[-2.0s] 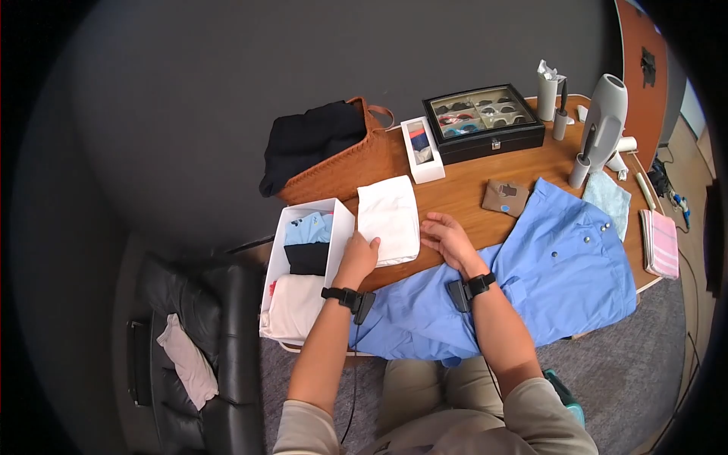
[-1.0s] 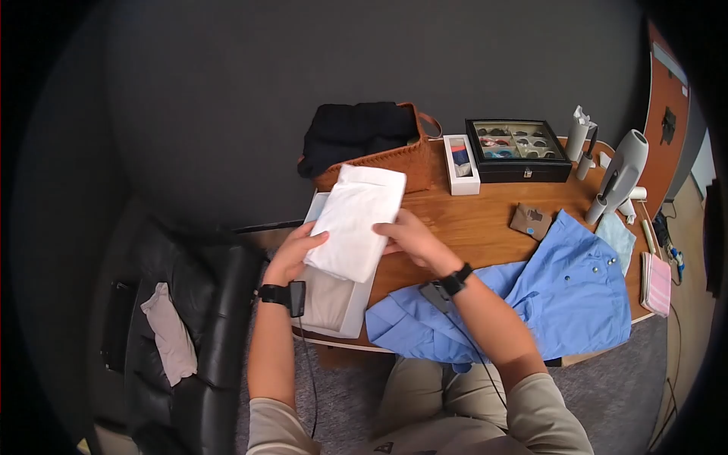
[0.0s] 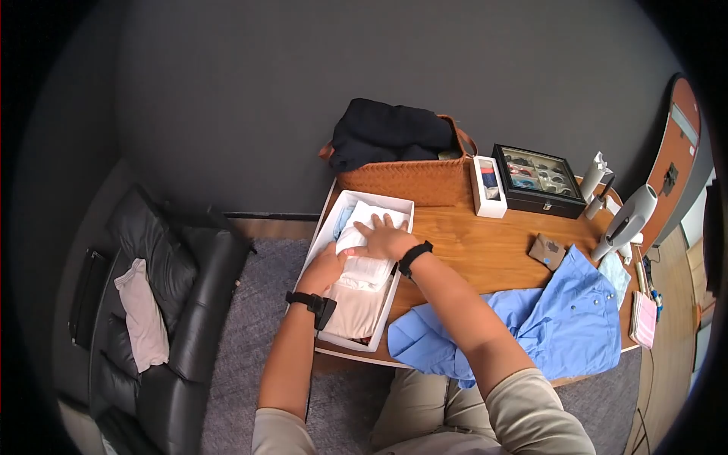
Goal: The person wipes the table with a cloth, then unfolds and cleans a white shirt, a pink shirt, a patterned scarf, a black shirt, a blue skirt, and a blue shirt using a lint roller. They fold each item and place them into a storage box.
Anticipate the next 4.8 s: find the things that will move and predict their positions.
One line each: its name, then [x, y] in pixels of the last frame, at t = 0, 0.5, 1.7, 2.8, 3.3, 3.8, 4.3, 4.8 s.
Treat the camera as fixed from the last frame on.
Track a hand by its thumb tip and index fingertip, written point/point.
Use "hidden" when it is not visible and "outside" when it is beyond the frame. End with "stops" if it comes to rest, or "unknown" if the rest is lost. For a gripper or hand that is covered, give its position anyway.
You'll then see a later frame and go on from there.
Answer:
folded white garment: [371, 242] [368, 238] [373, 221] [370, 230] [369, 233] stops
blue shirt with snap buttons: [529, 324] [529, 324] [529, 324] [529, 324] [529, 324] [516, 330] [514, 327] [506, 317]
left hand: [347, 249]/[337, 251] [346, 284]/[320, 254] [342, 248]/[341, 237] [352, 269]/[353, 262] [379, 277]/[385, 268] [477, 341]/[486, 333] [454, 296]/[454, 292] [467, 278]/[469, 274]
right hand: [344, 254]/[358, 224] [354, 294]/[343, 254] [362, 177]/[363, 167] [373, 267]/[366, 238] [560, 366]/[566, 347] [569, 366]/[574, 347] [554, 351]/[558, 328] [544, 273]/[542, 266]

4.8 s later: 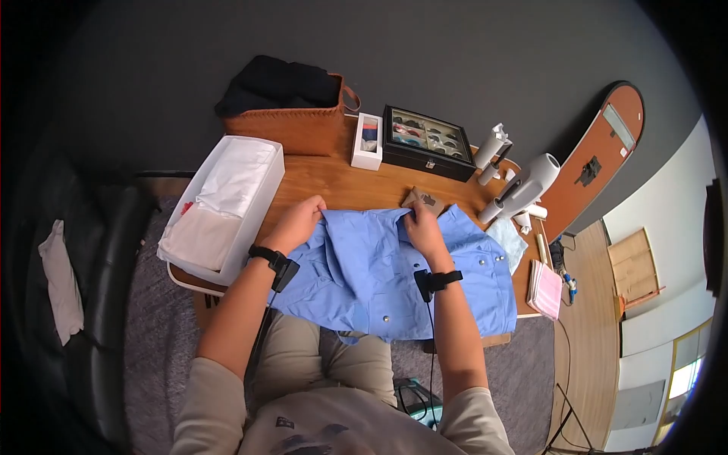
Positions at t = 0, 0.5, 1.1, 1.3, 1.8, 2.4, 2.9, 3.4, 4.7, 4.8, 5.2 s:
blue shirt with snap buttons: [387, 273] [387, 272] [385, 264] [383, 263] [382, 269] [384, 268] [384, 267] [380, 265] [379, 282] [379, 285] [389, 287]
left hand: [319, 213]/[322, 210] [319, 202]/[326, 203] [333, 200]/[327, 190] [332, 196]/[326, 188] [337, 202]/[333, 193] [333, 212]/[330, 195] [329, 199]/[315, 180] [335, 215]/[316, 187] [320, 266]/[319, 263] [320, 285]/[319, 283] [322, 291]/[321, 289]
right hand: [407, 218]/[407, 211] [388, 225]/[387, 205] [395, 199]/[395, 188] [405, 198]/[405, 187] [393, 214]/[387, 197] [396, 202]/[394, 192] [396, 198]/[397, 189] [392, 201]/[396, 194] [414, 269]/[407, 261] [415, 285]/[407, 277] [460, 269]/[460, 263]

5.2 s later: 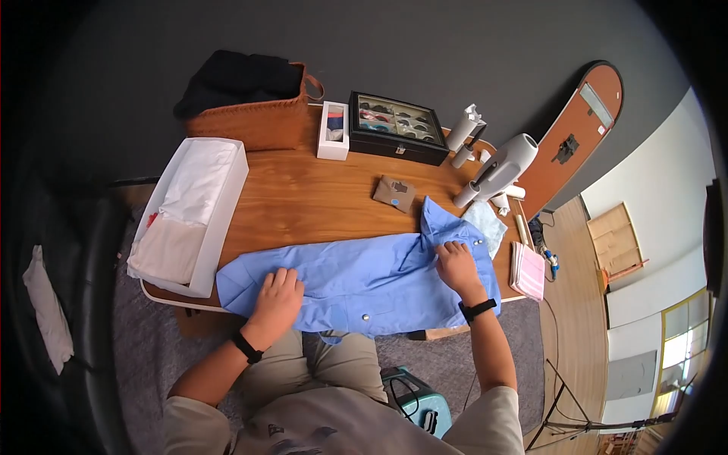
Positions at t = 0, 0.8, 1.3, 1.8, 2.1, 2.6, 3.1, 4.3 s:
blue shirt with snap buttons: [366, 281] [361, 272] [364, 275] [364, 273] [362, 272] [361, 274] [359, 277] [354, 298]
left hand: [295, 295]/[294, 292] [300, 261]/[309, 238] [290, 259]/[302, 238] [292, 254]/[304, 234] [298, 261]/[324, 248] [284, 304]/[299, 290] [298, 325]/[296, 306] [294, 352]/[292, 341]
right hand: [438, 258]/[438, 252] [479, 248]/[471, 245] [476, 251]/[474, 247] [476, 255]/[471, 251] [483, 255]/[479, 250] [492, 289]/[490, 286] [462, 325]/[462, 317] [377, 372]/[371, 365]

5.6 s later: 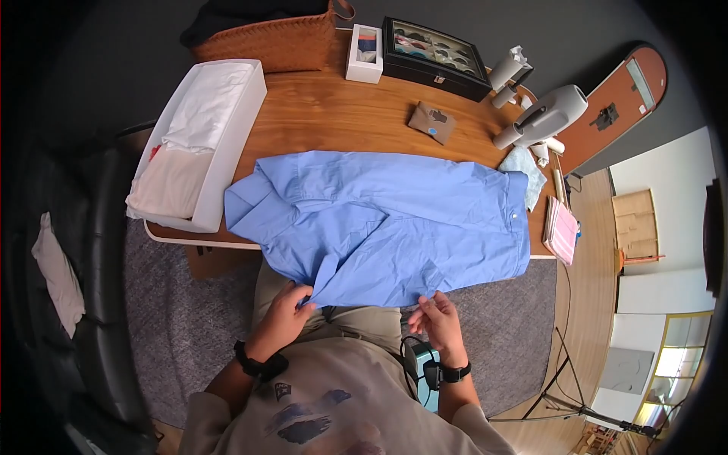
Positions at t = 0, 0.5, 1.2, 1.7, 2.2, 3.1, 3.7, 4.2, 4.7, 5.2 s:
blue shirt with snap buttons: [375, 225] [376, 230] [374, 228] [372, 211] [389, 188] [402, 190] [405, 190] [400, 190] [394, 180] [390, 183]
left hand: [315, 304]/[311, 297] [312, 322]/[313, 317] [322, 311]/[318, 290] [319, 251]/[313, 230] [312, 167]/[302, 153] [357, 190]/[359, 156] [381, 176]/[374, 170] [380, 170]/[368, 161] [379, 218]/[388, 209] [367, 158]/[359, 156]
right hand: [422, 298]/[421, 301] [420, 298]/[412, 296] [404, 307]/[398, 290] [417, 242]/[405, 226] [465, 225]/[482, 185] [534, 255]/[537, 243] [557, 232]/[559, 225] [508, 176]/[507, 158] [436, 227]/[428, 213] [483, 189]/[488, 179]

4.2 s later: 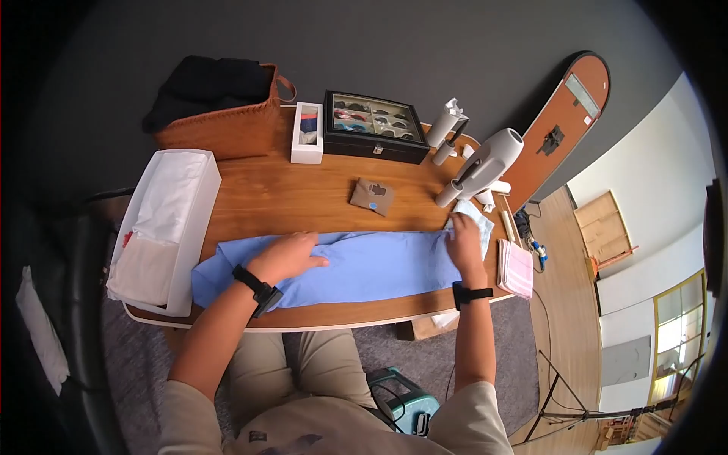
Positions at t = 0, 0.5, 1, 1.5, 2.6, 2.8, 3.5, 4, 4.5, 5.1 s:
blue shirt with snap buttons: [345, 268] [333, 267] [335, 264] [338, 263] [343, 283] [344, 285] [343, 286] [340, 284] stops
left hand: [323, 255]/[313, 247] [322, 303]/[329, 294] [312, 245]/[304, 243] [293, 259]/[274, 244] [333, 318]/[323, 275] [356, 309]/[352, 272] [363, 307]/[363, 276] [359, 293]/[347, 255] [343, 284]/[327, 248] [345, 296]/[333, 262]
right hand: [448, 236]/[445, 220] [376, 302]/[369, 290] [423, 255]/[428, 243] [429, 242]/[435, 220] [422, 297]/[433, 274] [447, 278]/[463, 260] [465, 255]/[472, 242] [457, 245]/[463, 240] [463, 242]/[464, 242] [464, 280]/[471, 277]

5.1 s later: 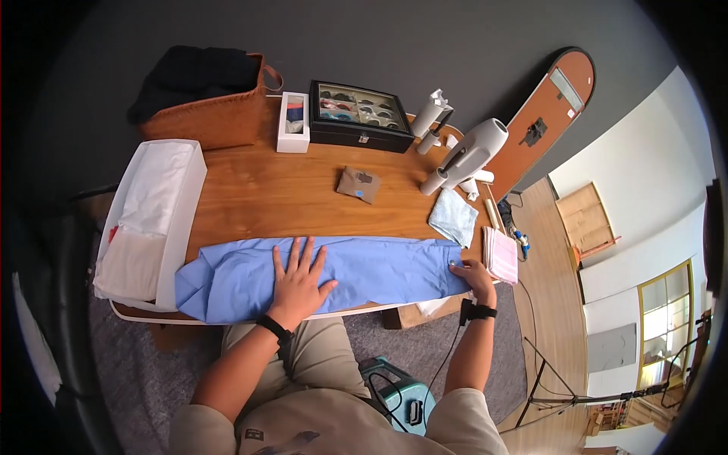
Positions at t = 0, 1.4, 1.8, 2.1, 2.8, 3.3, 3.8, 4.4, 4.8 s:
blue shirt with snap buttons: [325, 274] [294, 278] [289, 277] [293, 275] [253, 280] [275, 276] [267, 275] [264, 282] [274, 280]
left hand: [335, 283]/[323, 249] [331, 285]/[317, 250] [331, 284]/[317, 250] [331, 285]/[316, 250] [291, 291]/[296, 269] [328, 246]/[356, 246] [276, 259]/[304, 264] [223, 296]/[186, 276] [222, 288]/[193, 256]
right hand: [451, 266]/[458, 262] [346, 281]/[356, 249] [400, 259]/[414, 249] [403, 273]/[397, 257] [321, 283]/[329, 255] [374, 262]/[356, 242] [300, 290]/[305, 252] [282, 298]/[286, 263] [288, 302]/[279, 269]

